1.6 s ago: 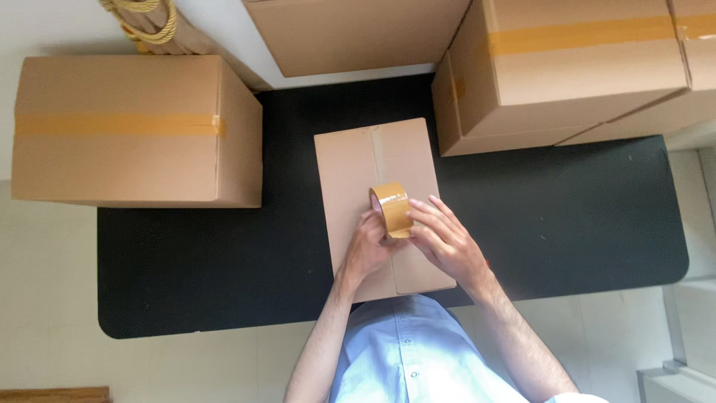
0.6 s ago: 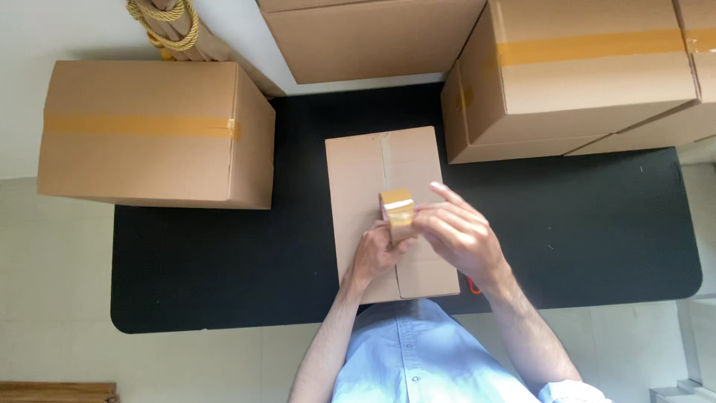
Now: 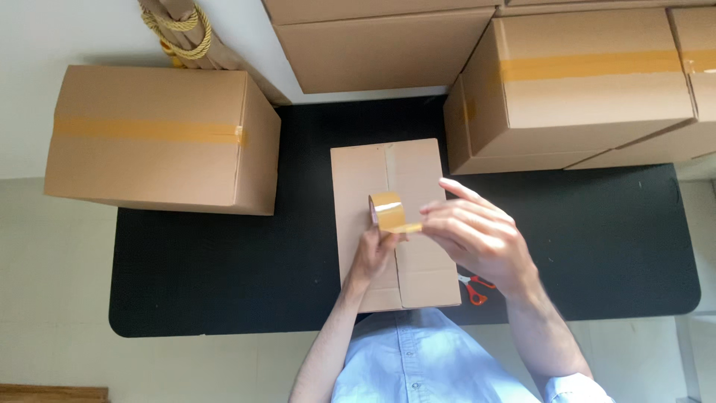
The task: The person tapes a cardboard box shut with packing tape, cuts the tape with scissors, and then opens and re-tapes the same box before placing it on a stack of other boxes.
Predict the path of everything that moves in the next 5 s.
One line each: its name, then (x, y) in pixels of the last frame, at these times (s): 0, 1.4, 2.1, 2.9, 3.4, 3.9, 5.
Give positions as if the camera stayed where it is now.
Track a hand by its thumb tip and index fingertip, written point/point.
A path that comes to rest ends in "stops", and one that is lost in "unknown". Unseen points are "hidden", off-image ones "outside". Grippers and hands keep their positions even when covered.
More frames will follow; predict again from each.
left hand: (399, 234)/(408, 232) (392, 195)/(414, 212) (389, 192)/(414, 212) (387, 193)/(413, 215) (389, 196)/(414, 216) (386, 194)/(392, 208) (407, 298)/(408, 252)
right hand: (419, 226)/(417, 233) (386, 123)/(388, 116) (380, 141)/(383, 139) (370, 125)/(371, 139) (390, 124)/(384, 155) (444, 171)/(414, 205) (388, 236)/(386, 222)

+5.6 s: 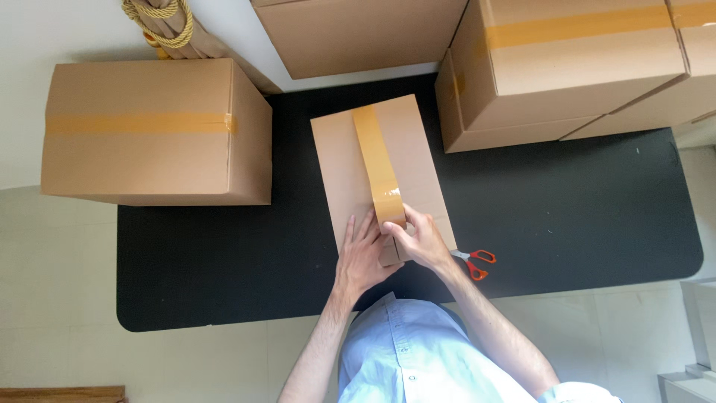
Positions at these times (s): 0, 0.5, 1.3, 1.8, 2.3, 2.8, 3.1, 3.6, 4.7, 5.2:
small cardboard box: (383, 181) (384, 180) (385, 174) (382, 161) (379, 156) (379, 150) (374, 144) (374, 143) (381, 149) (380, 149)
roll of brown packing tape: (389, 206) (392, 208) (402, 227) (403, 246) (402, 257) (409, 265) (407, 275) (406, 273) (400, 259) (401, 256)
left hand: (404, 266)/(395, 224) (407, 261)/(396, 220) (406, 256)/(398, 215) (394, 246)/(396, 201) (392, 236)/(392, 196) (401, 232)/(394, 194) (399, 221)/(390, 188) (397, 221)/(384, 186) (411, 226)/(366, 177) (410, 231)/(365, 180)
right hand: (387, 225)/(384, 216) (389, 219)/(387, 216) (398, 214)/(395, 234) (401, 232)/(393, 256) (402, 244)/(398, 267) (409, 249)/(407, 275) (410, 260)/(406, 287) (410, 259)/(408, 284) (408, 260)/(408, 273) (464, 264)/(469, 255)

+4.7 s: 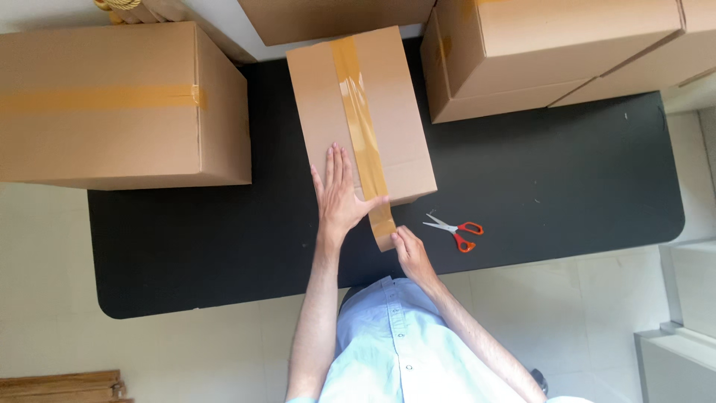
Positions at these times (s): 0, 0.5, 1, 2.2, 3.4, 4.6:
roll of brown packing tape: (385, 233) (386, 229) (386, 229) (384, 230) (381, 243) (317, 256)
orange-handled scissors: (455, 229) (455, 229) (462, 230) (444, 234) (411, 222) (427, 232)
left hand: (395, 198)/(347, 148) (394, 204)/(345, 152) (449, 253)/(455, 240) (394, 243)/(384, 231) (392, 247)/(390, 236) (337, 262)/(329, 256)
right hand: (394, 233)/(394, 246) (451, 235)/(455, 226) (461, 246)/(467, 226) (447, 259)/(445, 225) (425, 240)/(435, 219) (439, 246)/(440, 226)

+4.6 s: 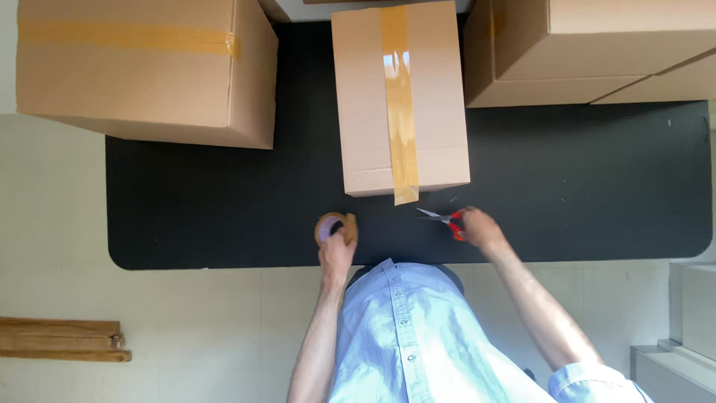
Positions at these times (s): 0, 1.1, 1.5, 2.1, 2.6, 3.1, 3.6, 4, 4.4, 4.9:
roll of brown packing tape: (335, 231) (299, 224) stops
left hand: (354, 240)/(346, 232) (398, 190)/(400, 193) (398, 185)/(398, 189) (398, 182)/(398, 184) (396, 185)/(393, 190) (403, 184)/(375, 159) (402, 190)/(380, 166) (398, 189)/(384, 169) (399, 194)/(384, 169) (372, 112)/(367, 84)
right hand: (458, 236)/(462, 217) (414, 191)/(409, 196) (411, 185)/(406, 188) (411, 183)/(409, 190) (411, 185)/(410, 201) (409, 181)/(410, 197) (412, 183)/(433, 171) (407, 186)/(425, 168) (407, 189)/(425, 167) (393, 149)/(380, 126)

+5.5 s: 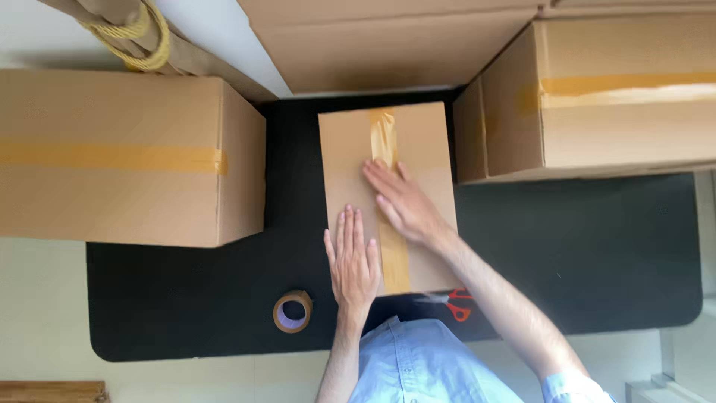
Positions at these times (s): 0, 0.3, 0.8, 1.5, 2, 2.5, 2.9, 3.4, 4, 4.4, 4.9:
small cardboard box: (388, 196) (388, 196) (388, 196) (381, 213) (387, 221) (375, 215) (380, 230) (383, 224) (396, 213) (380, 215) (375, 234)
left hand: (372, 240)/(359, 210) (369, 239)/(359, 211) (350, 245)/(347, 221) (333, 292)/(324, 270) (315, 281)/(312, 275) (305, 279)/(307, 273) (308, 302)/(316, 277) (333, 298)/(318, 277) (311, 284)/(313, 268) (316, 266)/(315, 262) (366, 349)/(368, 327)
right hand: (379, 197)/(364, 170) (377, 131)/(360, 108) (455, 214)/(446, 184) (465, 329)/(455, 274) (440, 298)/(444, 268) (456, 281)/(452, 278) (451, 295)/(449, 293) (437, 298)/(436, 291) (437, 316)/(434, 314) (404, 335)/(398, 336) (403, 333)/(409, 329)

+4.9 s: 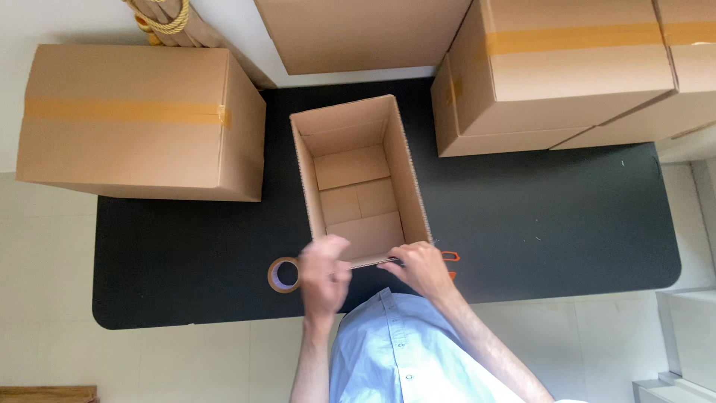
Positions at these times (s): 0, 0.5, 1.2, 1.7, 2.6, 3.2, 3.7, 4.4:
left hand: (346, 258)/(348, 241) (380, 253)/(359, 251) (374, 217)/(360, 214) (371, 216)/(360, 216) (339, 139)/(322, 116) (344, 145)/(333, 124) (359, 178)/(343, 162) (353, 181)/(343, 164)
right hand: (384, 264)/(390, 261) (384, 256)/(397, 251) (379, 216)/(380, 211) (377, 215)/(379, 212) (398, 213)/(419, 182) (399, 212)/(420, 183) (400, 212)/(400, 187) (419, 177)/(436, 146)

